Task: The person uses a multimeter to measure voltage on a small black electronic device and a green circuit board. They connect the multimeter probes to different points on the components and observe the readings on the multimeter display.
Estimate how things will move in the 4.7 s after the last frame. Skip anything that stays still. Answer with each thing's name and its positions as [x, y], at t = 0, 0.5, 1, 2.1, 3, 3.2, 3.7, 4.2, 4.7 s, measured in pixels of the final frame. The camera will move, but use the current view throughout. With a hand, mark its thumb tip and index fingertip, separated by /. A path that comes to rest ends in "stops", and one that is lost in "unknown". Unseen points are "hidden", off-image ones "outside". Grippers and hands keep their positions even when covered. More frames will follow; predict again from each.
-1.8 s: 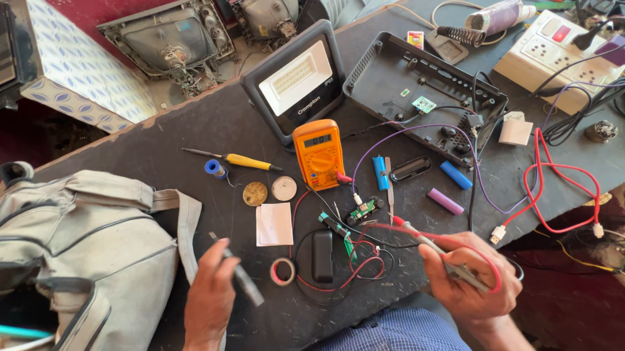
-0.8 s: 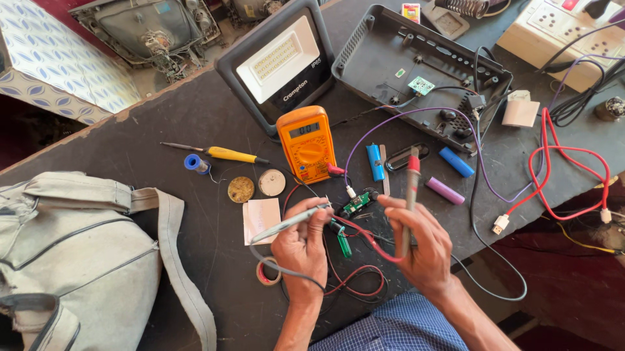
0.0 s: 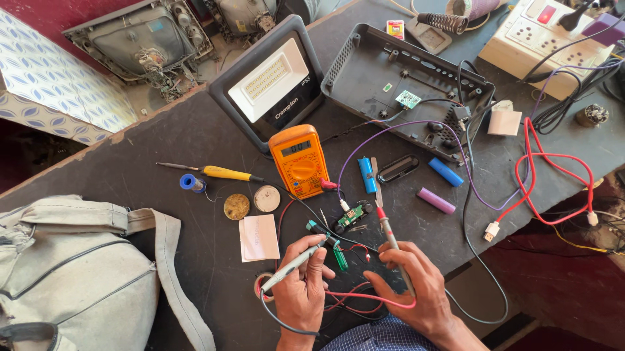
red multimeter probe: [391, 239] [394, 242] [407, 239] [393, 236] [366, 295] [360, 287] [347, 263] [298, 227] [305, 224]
grey multimeter probe with black lead: [292, 265] [306, 267] [326, 279] [292, 272] [305, 293] [312, 304] [390, 286] [399, 222] [379, 228]
narrow green board with wired connector: [332, 244] [332, 244] [334, 239] [329, 242] [319, 245] [321, 246] [340, 257] stops
left hand: [323, 249]/[321, 239] [339, 255]/[338, 244] [355, 276]/[358, 269] [330, 263]/[327, 250] [350, 280]/[347, 263] [353, 287]/[351, 267] [332, 274]/[345, 246] [308, 224]/[315, 217] [326, 220]/[322, 214]
right hand: [367, 277]/[384, 255] [375, 265]/[390, 254] [387, 258]/[400, 244] [370, 256]/[386, 240] [368, 302]/[358, 279] [379, 296]/[368, 282] [376, 313]/[397, 301] [377, 222]/[383, 202] [364, 229]/[366, 211]

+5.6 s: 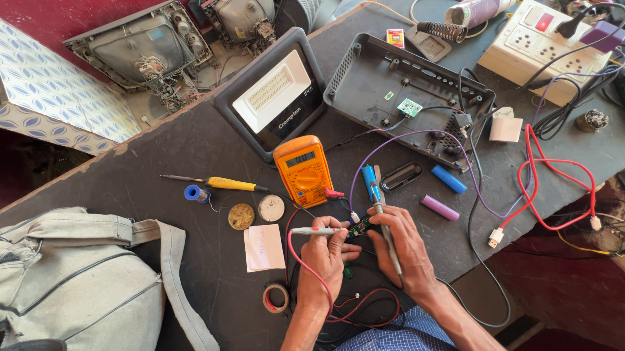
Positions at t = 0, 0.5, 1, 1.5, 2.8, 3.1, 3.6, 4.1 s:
red multimeter probe: [319, 231] [326, 233] [328, 234] [330, 235] stops
grey multimeter probe with black lead: [389, 240] [428, 243] [412, 254] stops
left hand: [343, 227]/[342, 229] [348, 230]/[347, 229] [350, 230]/[348, 229] [351, 231]/[349, 230] stops
right hand: [372, 233]/[374, 218] [403, 234]/[388, 228] [383, 241]/[378, 237] stops

